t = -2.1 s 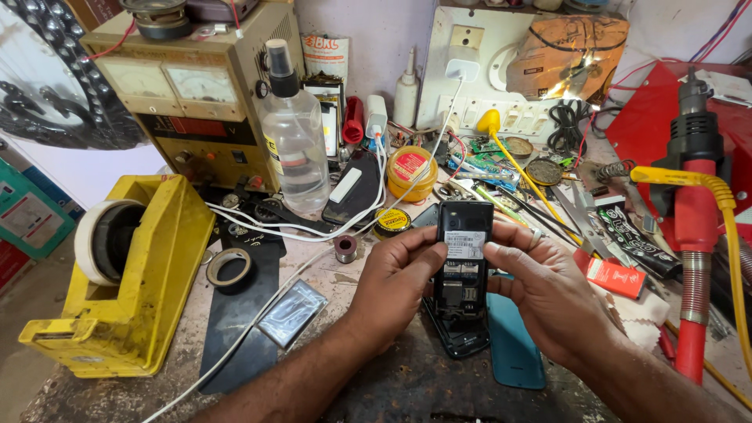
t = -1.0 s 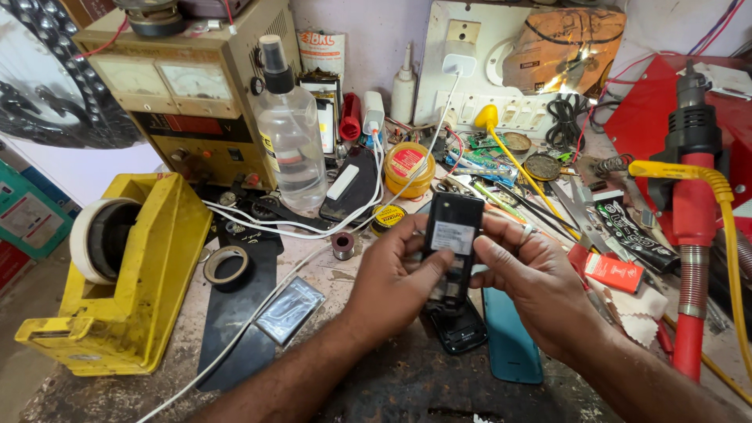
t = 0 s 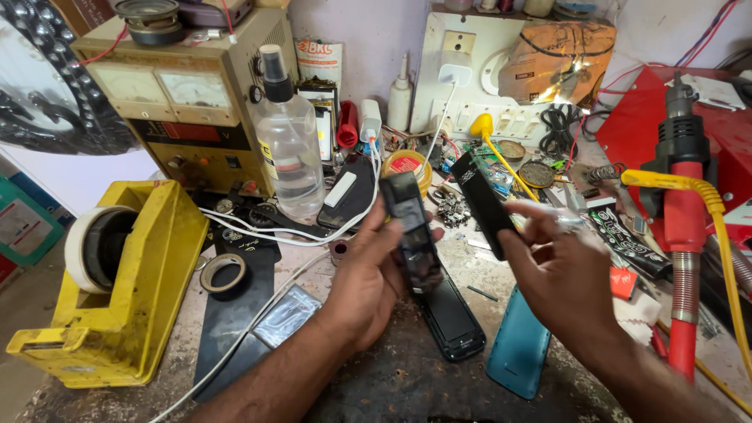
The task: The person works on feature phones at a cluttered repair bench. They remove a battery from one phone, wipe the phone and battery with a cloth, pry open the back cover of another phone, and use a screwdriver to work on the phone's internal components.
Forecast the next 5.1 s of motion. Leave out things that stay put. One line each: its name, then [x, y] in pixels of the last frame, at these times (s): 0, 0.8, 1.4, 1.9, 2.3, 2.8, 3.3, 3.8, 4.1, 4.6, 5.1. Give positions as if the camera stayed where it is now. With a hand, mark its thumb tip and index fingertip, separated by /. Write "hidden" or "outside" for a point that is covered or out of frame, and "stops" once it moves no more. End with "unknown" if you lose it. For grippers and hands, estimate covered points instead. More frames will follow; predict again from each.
black keypad phone: [411, 233] [431, 251] [459, 274] [470, 249] [470, 256] [462, 237] [479, 250] [461, 268] [255, 210] [237, 252] [223, 273]
black phone back cover: [484, 206] [432, 247] [464, 270] [470, 244] [470, 251] [474, 246] [478, 241] hidden hidden hidden hidden
left hand: [394, 223]/[402, 189] [433, 248]/[444, 214] [461, 292]/[467, 256] [454, 274]/[455, 235] [451, 278]/[455, 238] [415, 231]/[435, 214] [437, 255]/[460, 233] [445, 298]/[438, 214] [275, 237]/[220, 205] [260, 285]/[199, 246] [381, 235]/[355, 232]
right hand: [500, 242]/[508, 210] [450, 315]/[445, 265] [507, 248]/[492, 233] [533, 236]/[509, 226] [511, 260]/[499, 240] [525, 242]/[517, 198] [525, 245]/[507, 228] [501, 267]/[492, 229] [473, 277]/[472, 261] [464, 294]/[468, 274] [442, 354]/[442, 257]

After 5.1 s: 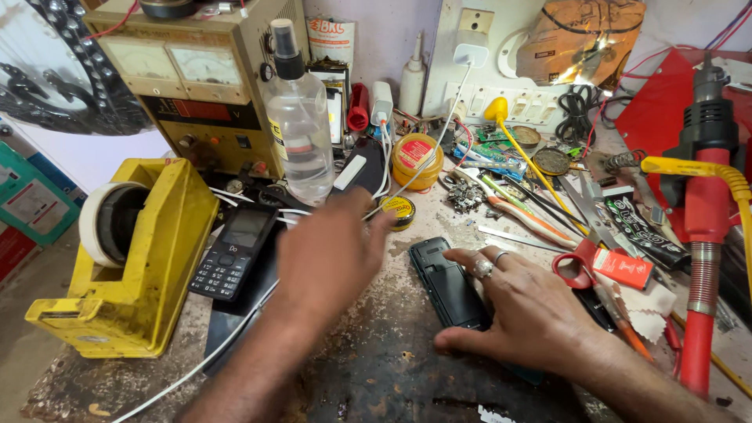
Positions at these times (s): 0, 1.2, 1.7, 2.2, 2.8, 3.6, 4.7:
teal-edged phone body: [448, 288] [455, 261] [457, 260] [439, 264] [446, 269] stops
black phone battery: [454, 294] hidden hidden [542, 231] [512, 270] [517, 277] hidden
red and white SIM card: hidden hidden hidden [439, 307] [439, 313] [438, 324] hidden
left hand: [390, 220]/[363, 216] [460, 258]/[463, 208] [445, 248]/[469, 222] [433, 229]/[463, 243] [448, 246]/[470, 242] [438, 258]/[466, 247] [434, 268]/[460, 228]
right hand: [448, 340]/[451, 244] [453, 337]/[473, 255] [449, 328]/[476, 261] [567, 221]/[560, 205] [466, 292]/[472, 237] [463, 305]/[471, 246] [457, 308]/[442, 267]

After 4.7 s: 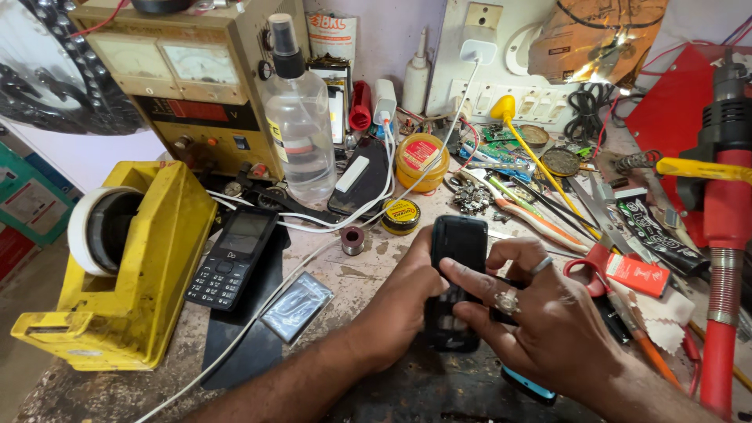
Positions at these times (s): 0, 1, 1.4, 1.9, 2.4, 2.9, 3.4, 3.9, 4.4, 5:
teal-edged phone body: [456, 282] [459, 289] [449, 279] [425, 245] [438, 240] [443, 237] [448, 239] [542, 291] [402, 205] [443, 225]
black phone battery: hidden [522, 287] [521, 278] [559, 295] [520, 285] hidden hidden hidden [557, 278] [563, 285]
black memory card: hidden hidden [477, 272] [510, 315] [551, 367] stops
red and white SIM card: hidden [467, 326] [459, 315] [433, 281] [462, 273] hidden hidden hidden hidden hidden
left hand: [440, 274]/[467, 232] [447, 271]/[459, 227] [444, 268]/[446, 227] [421, 237]/[416, 182] [440, 260]/[407, 178] [451, 275]/[436, 203] [452, 267]/[438, 193] [495, 331]/[544, 251] [422, 229]/[426, 202] [443, 269]/[459, 232]
right hand: [463, 316]/[448, 273] [470, 295]/[474, 276] [478, 284]/[483, 287] [526, 317]/[531, 315] [486, 295]/[481, 263] [481, 312]/[480, 266] [484, 323]/[485, 268] [552, 256]/[510, 255] [536, 290]/[509, 287] [501, 283]/[500, 254]

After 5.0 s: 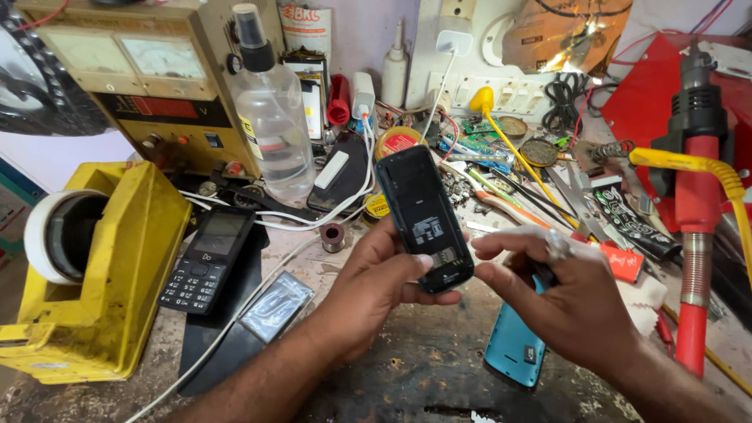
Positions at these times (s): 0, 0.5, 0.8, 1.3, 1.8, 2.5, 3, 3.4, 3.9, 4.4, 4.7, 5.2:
teal-edged phone body: [424, 219] [429, 221] [437, 226] [433, 237] [429, 243] [412, 252] [413, 275] [425, 288] [416, 289] [452, 276] [451, 273] [436, 269]
black phone battery: [543, 274] [552, 268] [558, 264] [499, 249] [477, 256] [481, 251] stops
left hand: [426, 262]/[440, 225] [421, 246]/[447, 222] [424, 248]/[447, 219] [401, 222]/[449, 228] [385, 215]/[449, 228] [419, 253]/[422, 240] [413, 285]/[413, 253] [415, 298]/[420, 260] [167, 251]/[202, 224] [207, 291]/[223, 275] [191, 292]/[192, 280] [230, 293]/[237, 289]
right hand: [483, 274]/[482, 245] [461, 314]/[463, 257] [498, 269]/[502, 239] [477, 262]/[504, 220] [458, 277]/[452, 234] [548, 230]/[554, 219] [533, 290]/[532, 266] [518, 260]/[525, 242] [485, 277]/[476, 237] [483, 308]/[482, 273] [481, 306]/[481, 268] [446, 303]/[458, 252]

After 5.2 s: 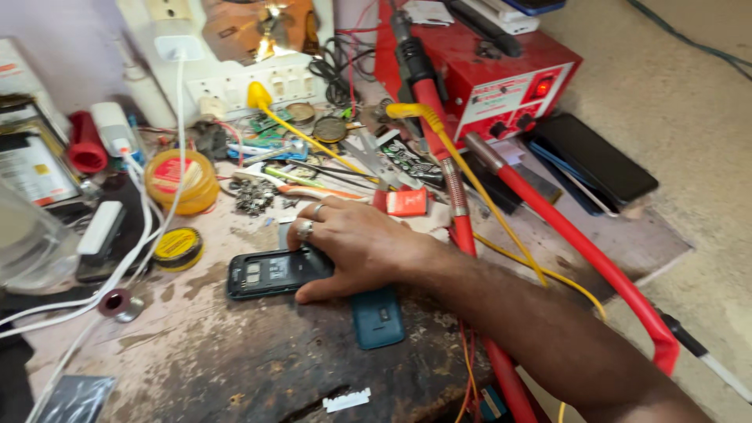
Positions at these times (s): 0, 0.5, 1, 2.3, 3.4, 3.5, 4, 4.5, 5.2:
teal-edged phone body: [280, 274] [289, 268] [313, 246] [304, 258] [303, 268] [306, 269] [300, 273] [321, 305] [320, 305]
yellow-handled screwdriver: hidden hidden hidden hidden [325, 195] [350, 160] [363, 153] [367, 184] [354, 211]
left hand: [64, 414]/[72, 404] outside outside outside [315, 252]/[275, 206] [329, 278]/[293, 217] [315, 300]/[284, 251] [320, 279]/[314, 240] [321, 283]/[322, 249]
right hand: [301, 301]/[295, 249] [313, 293]/[306, 242] [341, 264]/[335, 220] [328, 287]/[315, 236] [328, 221]/[321, 202] [340, 188]/[342, 136] [357, 173]/[377, 99] [367, 201]/[395, 139] [352, 227]/[366, 187]

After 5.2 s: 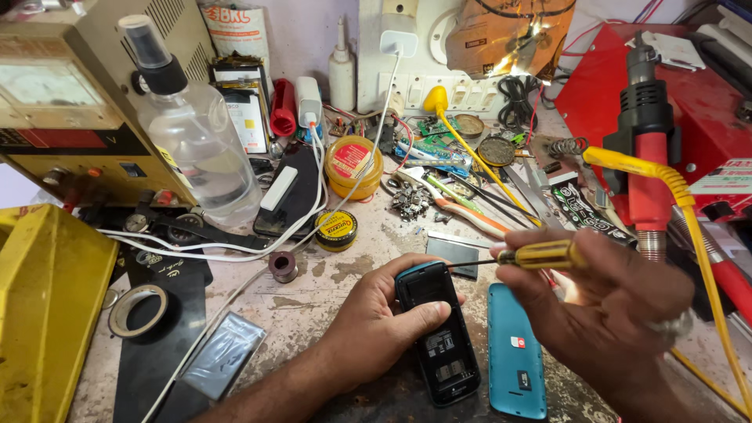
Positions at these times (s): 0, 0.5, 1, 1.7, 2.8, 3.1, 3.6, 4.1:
teal-edged phone body: [437, 333] [437, 336] [437, 341] [438, 341] [409, 355] [402, 359] [411, 361] [412, 361]
yellow-handled screwdriver: [522, 257] [514, 273] [502, 271] [514, 261] [515, 278] [508, 286] [502, 268] [489, 290]
left hand: [444, 310]/[451, 273] [444, 309]/[451, 273] [443, 315]/[452, 281] [446, 318]/[455, 283] [431, 330]/[454, 289] [425, 332]/[453, 299] [437, 335]/[461, 306] [442, 333]/[463, 307]
right hand: [507, 271]/[554, 240] [513, 306]/[575, 271] [512, 287]/[537, 252] [544, 268]/[544, 225] [521, 307]/[548, 248] [512, 305]/[541, 246] [517, 285]/[569, 230] [496, 324]/[549, 264]

